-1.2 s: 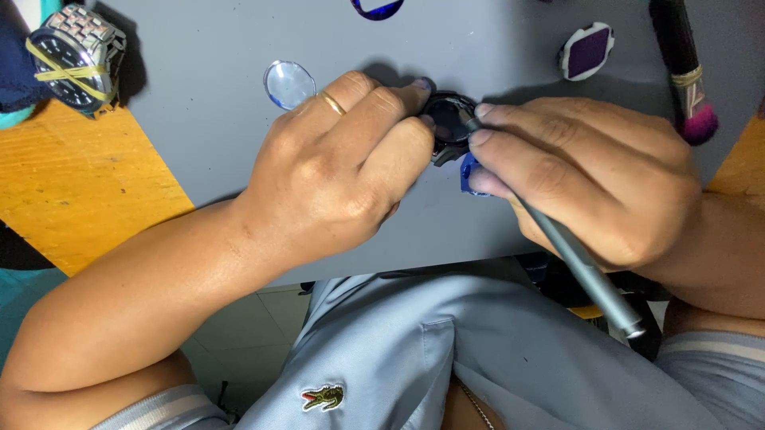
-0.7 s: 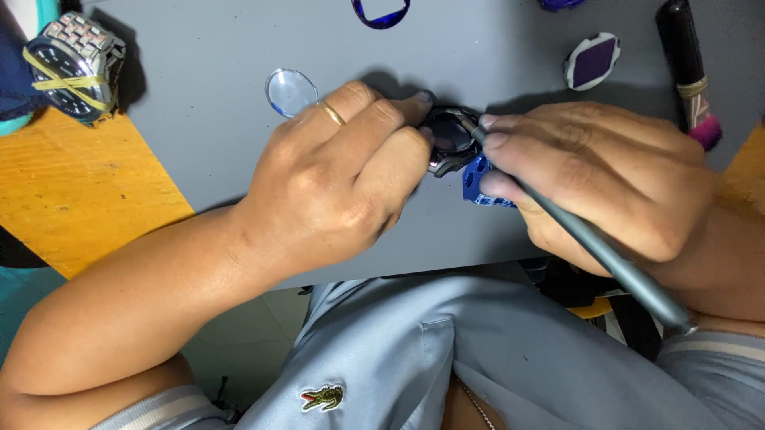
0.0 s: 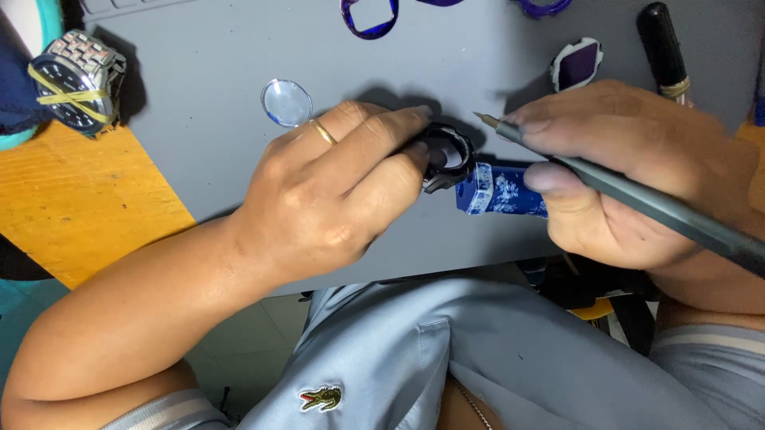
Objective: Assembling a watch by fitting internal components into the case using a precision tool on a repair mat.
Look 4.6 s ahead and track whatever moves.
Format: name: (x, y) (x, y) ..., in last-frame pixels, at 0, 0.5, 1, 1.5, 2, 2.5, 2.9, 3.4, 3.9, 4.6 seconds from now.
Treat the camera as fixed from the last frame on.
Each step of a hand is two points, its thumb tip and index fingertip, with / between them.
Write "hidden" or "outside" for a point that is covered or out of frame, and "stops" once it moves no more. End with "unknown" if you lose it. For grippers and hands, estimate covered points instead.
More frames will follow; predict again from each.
black round watch case: (445, 155) (437, 143) (436, 145) (441, 151) (473, 196) (499, 181) (477, 177) (451, 148) (437, 115) (439, 115)
gray precision screwdriver: (628, 193) (607, 194) (595, 200) (583, 224) (594, 205) (607, 186) (600, 190) (622, 216) (555, 188) (548, 191)
left hand: (406, 150)/(422, 150) (414, 140)/(424, 128) (406, 137)/(421, 134) (399, 149)/(406, 150) (418, 205)/(409, 215) (469, 240)/(483, 165) (456, 188)/(457, 126) (436, 165)/(446, 85) (444, 173)/(422, 68) (451, 175)/(424, 81)
right hand: (529, 168)/(533, 130) (492, 174)/(487, 134) (483, 168)/(485, 135) (508, 168)/(501, 143) (505, 239)/(548, 166) (519, 234)/(553, 135) (519, 218)/(545, 136) (570, 215)/(585, 144) (482, 187)/(486, 126) (464, 205)/(471, 133)

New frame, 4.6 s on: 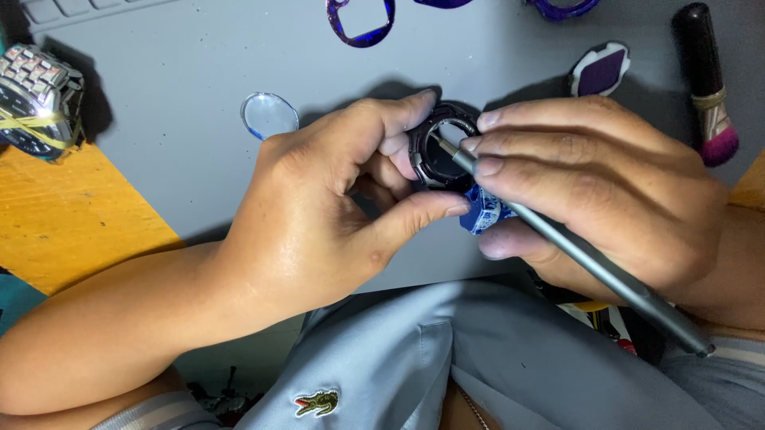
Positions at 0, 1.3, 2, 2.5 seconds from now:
black round watch case: (447, 146) (449, 146) (450, 148) (464, 159)
gray precision screwdriver: (571, 245) (584, 246) (586, 245) (612, 250)
left hand: (460, 211)/(431, 108) (464, 207)/(439, 109) (466, 210)/(440, 108) (471, 229)/(446, 127)
right hand: (474, 252)/(483, 171) (486, 220)/(494, 174) (481, 217)/(487, 171) (513, 235)/(506, 171)

